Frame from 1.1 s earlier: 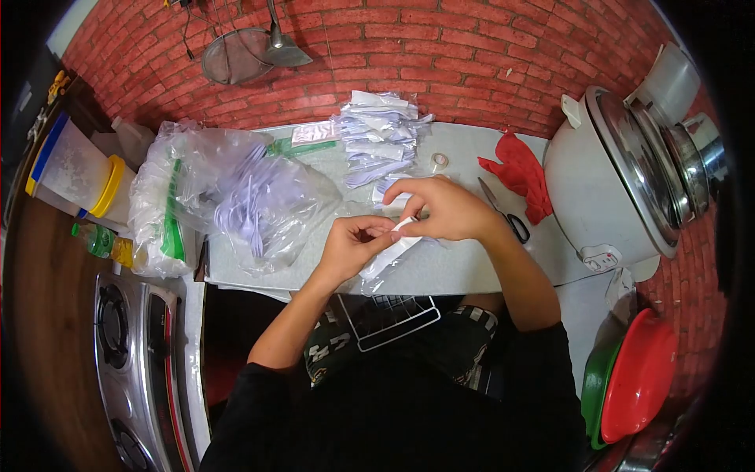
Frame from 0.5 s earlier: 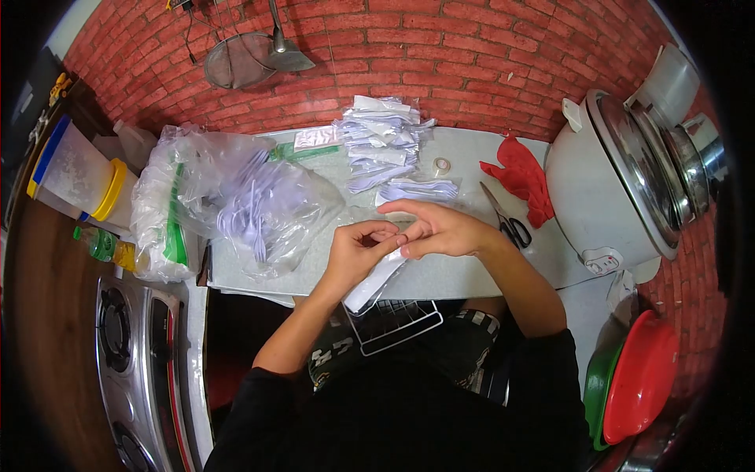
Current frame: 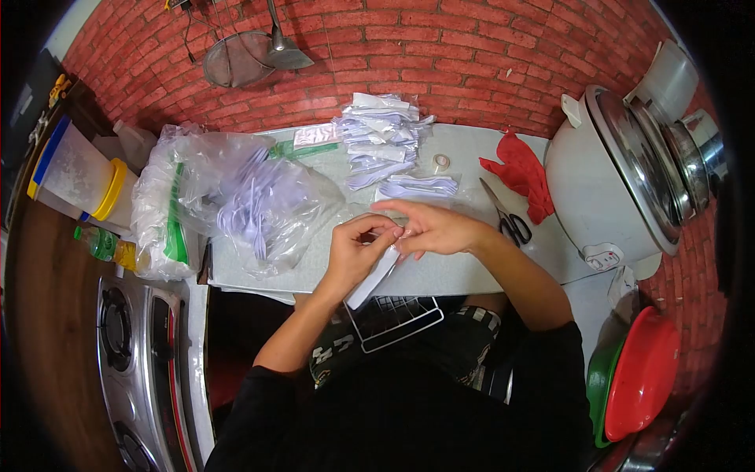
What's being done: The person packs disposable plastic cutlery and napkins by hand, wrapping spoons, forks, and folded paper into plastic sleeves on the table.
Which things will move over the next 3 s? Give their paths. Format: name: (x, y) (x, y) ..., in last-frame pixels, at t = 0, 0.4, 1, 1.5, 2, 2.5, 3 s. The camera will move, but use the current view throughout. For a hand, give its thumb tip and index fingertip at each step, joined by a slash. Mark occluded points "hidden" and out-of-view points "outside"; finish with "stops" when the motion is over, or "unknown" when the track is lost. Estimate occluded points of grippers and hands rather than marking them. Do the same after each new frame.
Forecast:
clear plastic sleeve with folded white napkin: (375, 275) (372, 273) (318, 286) (215, 315) (210, 309) (213, 309) (218, 307)
left hand: (397, 232)/(397, 228) (393, 230)/(390, 225) (322, 245)/(323, 237) (200, 291)/(193, 283) (196, 286)/(191, 277) (199, 285)/(194, 277) (204, 284)/(199, 275)
right hand: (397, 250)/(376, 209) (392, 250)/(371, 202) (335, 232)/(311, 198) (160, 197)/(155, 188) (211, 166)/(210, 166) (204, 162)/(201, 141) (225, 176)/(227, 172)

